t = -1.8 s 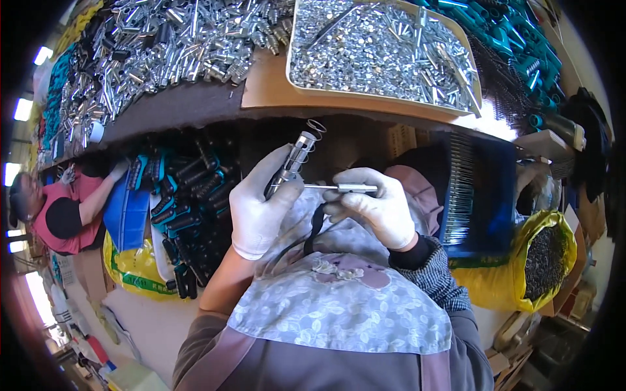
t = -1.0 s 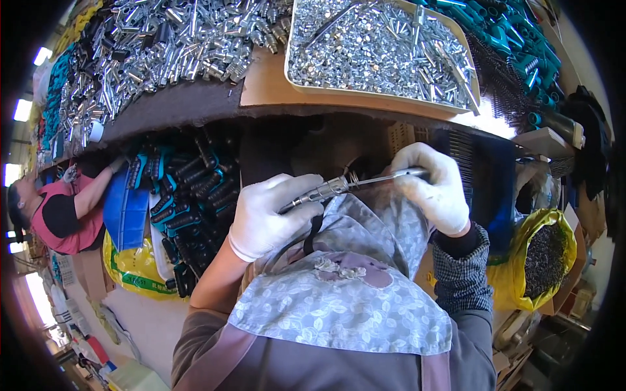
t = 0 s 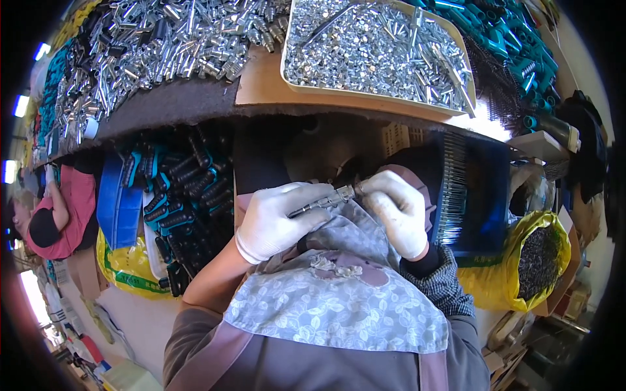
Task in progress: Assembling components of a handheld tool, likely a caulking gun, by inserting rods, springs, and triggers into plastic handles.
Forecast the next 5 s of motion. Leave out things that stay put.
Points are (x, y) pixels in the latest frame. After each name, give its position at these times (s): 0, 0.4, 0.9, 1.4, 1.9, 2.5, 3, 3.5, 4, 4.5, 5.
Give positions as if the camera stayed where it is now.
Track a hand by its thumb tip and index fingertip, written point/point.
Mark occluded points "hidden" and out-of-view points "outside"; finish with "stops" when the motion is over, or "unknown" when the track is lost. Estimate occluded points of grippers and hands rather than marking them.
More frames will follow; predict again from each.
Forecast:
steel barrel assembly with spring: (321, 201) (333, 198) (323, 193) (327, 187) (328, 180) (325, 207) (310, 223) hidden hidden hidden hidden
teal slotted plastic sleeve: hidden hidden hidden hidden outside (382, 198) (344, 214) (338, 221) (345, 189) (339, 186) (334, 191)
small steel pin: hidden hidden hidden hidden hidden hidden hidden hidden hidden (355, 89) (359, 176)
left hand: (317, 214)/(328, 189) (323, 216)/(327, 193) (310, 209)/(317, 188) (321, 202)/(324, 182) (322, 197)/(324, 176) (320, 223)/(328, 200) (336, 235)/(339, 203) (341, 235)/(350, 198) (331, 213)/(333, 175) (324, 205)/(326, 177) (321, 214)/(323, 181)
right hand: (368, 198)/(359, 191) (371, 197)/(357, 194) (480, 99)/(471, 91) (459, 12)/(457, 10) unknown

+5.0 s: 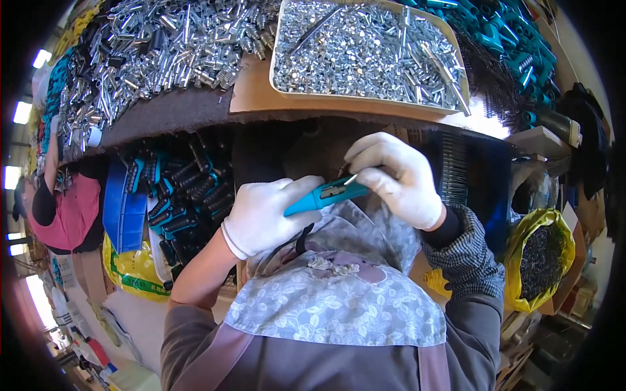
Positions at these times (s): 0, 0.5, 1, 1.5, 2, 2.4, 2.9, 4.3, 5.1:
steel barrel assembly with spring: hidden hidden hidden hidden (267, 202) (250, 178) (247, 192) hidden hidden
teal slotted plastic sleeve: (328, 195) (321, 195) (305, 206) (315, 218) (320, 207) (298, 202) (294, 218) (267, 137) (258, 134)
small steel pin: (350, 180) (363, 198) (346, 205) (331, 212) hidden hidden hidden hidden hidden
left hand: (315, 217)/(316, 184) (308, 218)/(309, 186) (311, 220)/(310, 188) (312, 231)/(315, 205) (275, 209)/(282, 180) (210, 147)/(251, 153) (226, 161)/(242, 192) (254, 178)/(261, 152) (251, 171)/(250, 143)
right hand: (361, 178)/(358, 172) (370, 188)/(365, 186) (329, 207)/(327, 200) (328, 230)/(333, 204) (328, 207)/(322, 193) (303, 234)/(305, 207) (292, 242)/(305, 225) (257, 69)/(235, 54) (243, 1)/outside

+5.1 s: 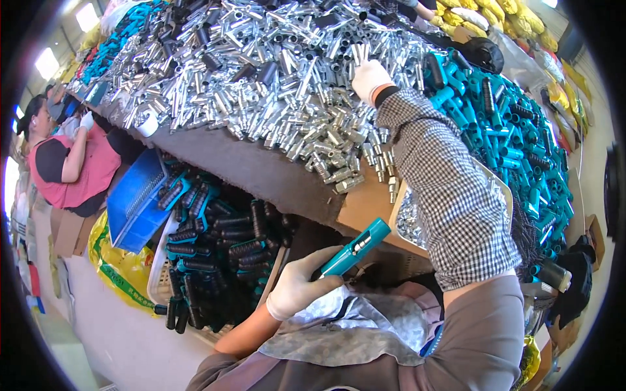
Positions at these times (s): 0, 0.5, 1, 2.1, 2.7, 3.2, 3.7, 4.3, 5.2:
teal slotted plastic sleeve: (354, 249) (362, 261) (406, 303) (379, 332) (390, 305) (386, 314) (394, 316) (393, 320) (386, 319)
long slotted steel tube: (360, 55) (389, 136) (414, 289) (481, 229) stops
small steel button: hidden hidden hidden hidden hidden hidden (458, 222) (404, 304) hidden
left hand: (341, 282)/(339, 250) (344, 294)/(344, 260) (385, 329)/(392, 295) (366, 344)/(388, 323) (374, 323)/(383, 299) (365, 325)/(377, 303) (368, 328)/(386, 306) (364, 327)/(393, 303) (372, 327)/(401, 295)
right hand: (360, 83)/(362, 83) (412, 238)/(406, 215) (419, 316)/(427, 300) (380, 346)/(386, 321) (450, 230)/(453, 226) (450, 225)/(454, 222) (460, 221)/(462, 217) (412, 300)/(408, 293) (387, 325)/(392, 309)

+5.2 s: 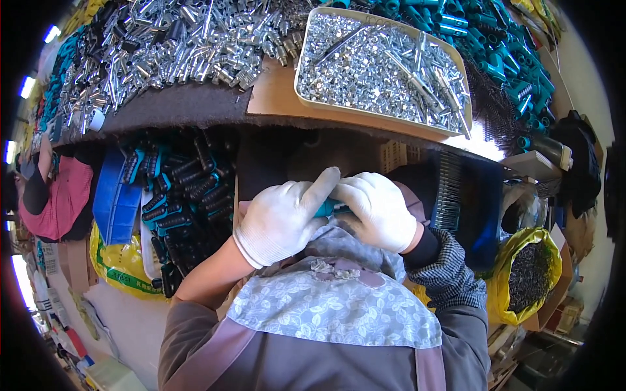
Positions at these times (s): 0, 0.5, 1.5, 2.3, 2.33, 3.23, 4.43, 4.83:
steel barrel assembly with spring: hidden hidden hidden hidden hidden (198, 195) (285, 243) hidden
teal slotted plastic sleeve: (331, 206) (338, 189) (333, 164) (341, 157) (339, 156) (195, 142) (310, 208) (340, 210)
black rubber grip sleeve: hidden hidden hidden hidden hidden hidden (325, 174) (357, 203)
left hand: (321, 222)/(332, 169) (314, 210)/(320, 175) (317, 197)/(319, 166) (328, 187)/(328, 162) (326, 186)/(325, 162) (169, 163)/(214, 152) (298, 199)/(323, 191) (356, 225)/(352, 186)
right hand: (339, 217)/(331, 192) (370, 83)/(371, 77) (331, 179)/(348, 165) (317, 168)/(334, 147) (316, 168)/(333, 148) (186, 32)/(182, 31) (335, 189)/(324, 143) (408, 169)/(405, 157)

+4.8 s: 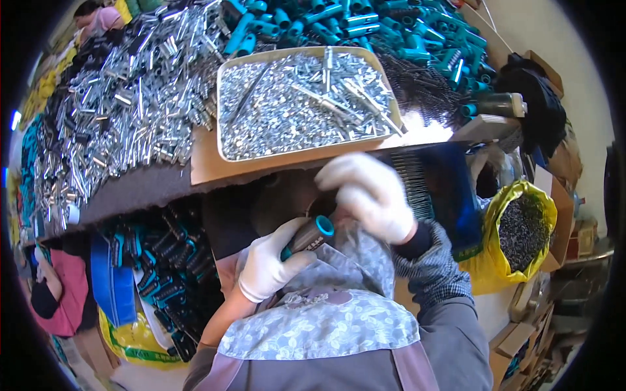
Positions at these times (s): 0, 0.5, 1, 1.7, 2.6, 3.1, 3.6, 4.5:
teal slotted plastic sleeve: (296, 247) (298, 249) (304, 248) (282, 228) (292, 224) (269, 248) (251, 262) hidden
black rubber grip sleeve: (310, 236) (311, 239) (317, 237) (295, 215) (308, 212) (288, 232) (274, 247) (284, 240)
black coil spring: hidden hidden (424, 100) hidden (333, 188) (317, 208) (303, 233) hidden
teal pistol-grip handle: hidden hidden hidden hidden (419, 48) (364, 218) (352, 220) (336, 248)
left hand: (314, 256)/(302, 221) (319, 261)/(307, 230) (326, 259)/(309, 227) (311, 237)/(289, 203) (320, 237)/(299, 196) (296, 258)/(277, 216) (273, 275)/(262, 232) (264, 258)/(268, 218)
right hand: (342, 193)/(335, 183) (407, 109)/(404, 103) (423, 81)/(422, 74) (340, 122)/(340, 116) (425, 54)/(415, 45) (365, 212)/(351, 188) (340, 236)/(329, 213) (312, 242)/(293, 231)

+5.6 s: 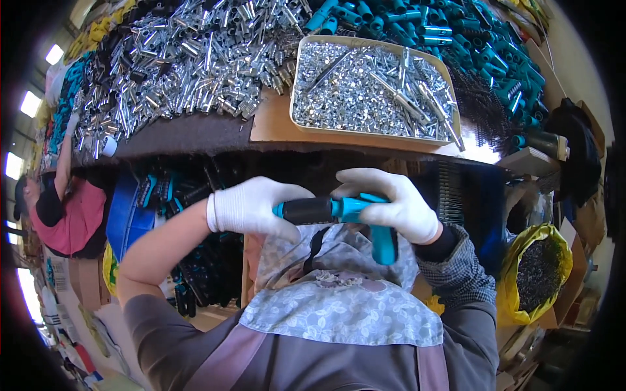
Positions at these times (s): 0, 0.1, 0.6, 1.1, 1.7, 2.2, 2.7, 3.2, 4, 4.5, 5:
steel barrel assembly with spring: hidden hidden (243, 246) hidden hidden hidden (236, 223) (318, 181) (313, 192) (322, 207) (321, 206)
teal slotted plastic sleeve: (282, 210) (282, 212) (282, 239) (294, 225) hidden hidden (295, 230) (333, 204) (335, 206) (345, 216) (347, 217)
black rubber grip sleeve: (307, 210) (306, 211) (309, 239) (315, 214) (313, 244) (299, 215) (315, 227) hidden hidden hidden hidden
teal pistol-grip handle: (377, 220) (377, 222) (386, 188) (376, 195) (360, 232) (326, 202) (361, 221) (358, 246) (393, 217) (397, 218) (401, 220)
short steel nozzle: hidden hidden hidden hidden hidden hidden hidden (259, 99) (282, 175) (293, 194) (292, 197)
left hand: (296, 239)/(308, 203) (297, 243)/(307, 211) (294, 264)/(319, 236) (291, 232)/(296, 211) (304, 247)/(309, 234) (302, 227)/(297, 211) (297, 234)/(302, 219) (262, 107)/(255, 101) (291, 181)/(286, 165) (297, 208)/(302, 177) (283, 207)/(286, 188)
right hand: (359, 215)/(341, 176) (375, 212)/(343, 187) (361, 242)/(339, 235) (425, 174)/(386, 149) (381, 195)/(366, 171) (348, 231)/(334, 205) (356, 184)/(360, 182) (324, 218)/(320, 197) (324, 216)/(325, 184) (326, 225)/(325, 204) (328, 223)/(331, 202)

